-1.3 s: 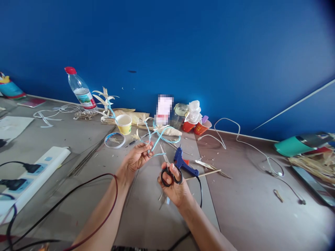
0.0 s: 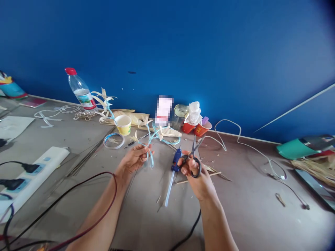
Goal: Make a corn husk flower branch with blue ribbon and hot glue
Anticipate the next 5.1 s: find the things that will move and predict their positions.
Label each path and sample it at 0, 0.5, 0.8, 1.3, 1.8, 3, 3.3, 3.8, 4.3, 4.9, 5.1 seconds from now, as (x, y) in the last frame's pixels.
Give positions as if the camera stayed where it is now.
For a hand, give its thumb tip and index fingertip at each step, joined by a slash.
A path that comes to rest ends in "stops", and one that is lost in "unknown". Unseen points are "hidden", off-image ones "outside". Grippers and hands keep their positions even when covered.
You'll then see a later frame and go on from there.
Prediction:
black-handled scissors: (192, 158) (169, 150) (157, 148) (154, 161) stops
corn husk flower branch with blue ribbon: (150, 140) (144, 137) (149, 138) (151, 140) (152, 142) (155, 142) (154, 142) (153, 141) (155, 143) (159, 142) (159, 141)
left hand: (152, 149)/(150, 150) (145, 143)/(145, 143) (148, 146)/(149, 145) (150, 145)/(149, 142) (152, 146)/(152, 144) (156, 148)/(155, 146) (156, 148)/(155, 146) (157, 148)/(156, 145) (154, 152)/(158, 141) stops
right hand: (193, 159)/(185, 153) (162, 154)/(169, 144) (156, 147)/(156, 140) (154, 147)/(150, 149) (156, 158)/(157, 162) (156, 157)/(154, 155) (157, 158)/(151, 154) (157, 158)/(151, 154) (158, 157)/(154, 153) (158, 158)/(155, 158) (158, 158)/(153, 156)

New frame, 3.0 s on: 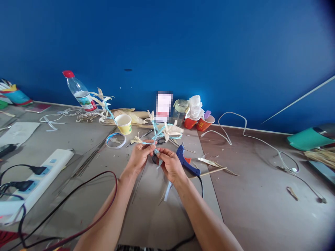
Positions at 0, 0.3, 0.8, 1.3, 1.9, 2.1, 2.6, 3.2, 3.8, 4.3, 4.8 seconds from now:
corn husk flower branch with blue ribbon: (155, 139) (154, 139) (153, 138) (154, 140) (159, 139) (159, 138) (162, 140) (152, 138) (152, 139) (157, 138) (151, 140)
left hand: (156, 146)/(156, 143) (156, 146)/(155, 143) (157, 145)/(156, 142) (154, 149)/(158, 138) (155, 149)/(159, 141) (156, 147)/(159, 140) (158, 148)/(163, 147) (158, 147)/(157, 149) (159, 149)/(159, 148) (157, 149)/(162, 148) (158, 150)/(158, 150)

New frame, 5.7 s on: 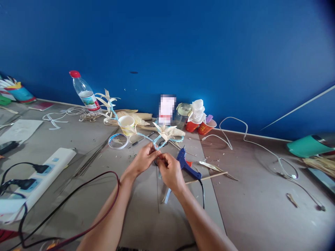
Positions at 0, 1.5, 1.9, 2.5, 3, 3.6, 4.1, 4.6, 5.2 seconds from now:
left hand: (161, 152)/(158, 151) (161, 150)/(158, 150) (160, 151)/(165, 151) (158, 147)/(158, 150) (160, 148)/(157, 151) (158, 149)/(158, 150) (156, 146)/(154, 149) (158, 147)/(158, 148) (154, 149)/(157, 146)
right hand: (159, 160)/(157, 162) (165, 159)/(164, 162) (166, 157)/(167, 161) (162, 159)/(162, 163) (161, 159)/(160, 163) (162, 157)/(168, 161) (158, 159)/(162, 162) (157, 159)/(162, 163) (160, 160)/(165, 161)

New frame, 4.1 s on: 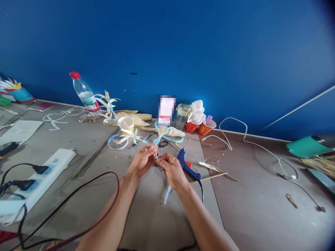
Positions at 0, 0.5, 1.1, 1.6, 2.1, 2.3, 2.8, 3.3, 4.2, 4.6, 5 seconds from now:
corn husk flower branch with blue ribbon: (155, 143) (154, 142) (152, 142) (152, 142) (148, 146) (153, 143) (152, 141) (160, 141) (153, 141) (159, 138) (158, 139)
left hand: (155, 147)/(153, 150) (157, 148)/(158, 149) (154, 150)/(156, 147) (154, 151)/(155, 150) (155, 152)/(158, 148) (157, 151)/(159, 149) (159, 150)/(157, 153) (163, 152)/(158, 152) (160, 150)/(159, 153) (159, 149)/(155, 151) (161, 150)/(155, 152)

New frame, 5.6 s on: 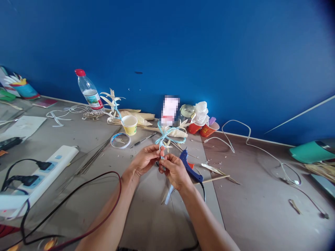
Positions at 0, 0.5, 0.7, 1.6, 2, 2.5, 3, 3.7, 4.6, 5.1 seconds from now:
corn husk flower branch with blue ribbon: (163, 138) (162, 138) (159, 138) (158, 140) (157, 139) (156, 141) (156, 140) (156, 138) (159, 138) (162, 137)
left hand: (162, 151)/(164, 149) (162, 152)/(163, 152) (163, 152)/(160, 153) (157, 146)/(158, 147) (157, 144)/(157, 146) (155, 148)/(157, 143) (158, 148)/(157, 146) (156, 146)/(158, 142) (158, 148)/(158, 142) (159, 151)/(165, 144)
right hand: (161, 160)/(165, 162) (162, 160)/(166, 161) (161, 160)/(164, 162) (159, 162)/(161, 166) (160, 161)/(162, 164) (162, 160)/(166, 162) (161, 162)/(163, 164) (163, 160)/(166, 162) (167, 161)/(165, 164) (169, 159)/(167, 162)

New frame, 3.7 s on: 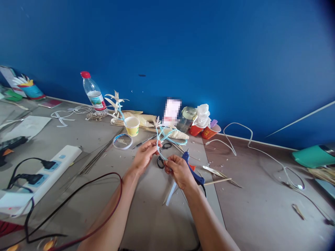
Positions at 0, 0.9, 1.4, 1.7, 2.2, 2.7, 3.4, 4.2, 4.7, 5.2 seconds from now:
corn husk flower branch with blue ribbon: (158, 139) (161, 140) (164, 138) (165, 139) (163, 140) (165, 140) (165, 140) (165, 140) (161, 142) (158, 141)
left hand: (158, 147)/(160, 143) (160, 149)/(160, 143) (161, 152)/(167, 146) (166, 153)/(160, 137) (161, 145)/(138, 134) (165, 149)/(164, 147) (167, 149)/(163, 147) (164, 150)/(163, 149) (164, 150)/(164, 149) (159, 147)/(160, 152)
right hand: (164, 161)/(167, 163) (169, 162)/(167, 165) (170, 161)/(169, 163) (171, 159)/(170, 162) (168, 160)/(168, 163) (169, 161)/(168, 163) (169, 161)/(168, 164) (168, 161)/(167, 163) (168, 161)/(167, 164) (163, 164)/(164, 165)

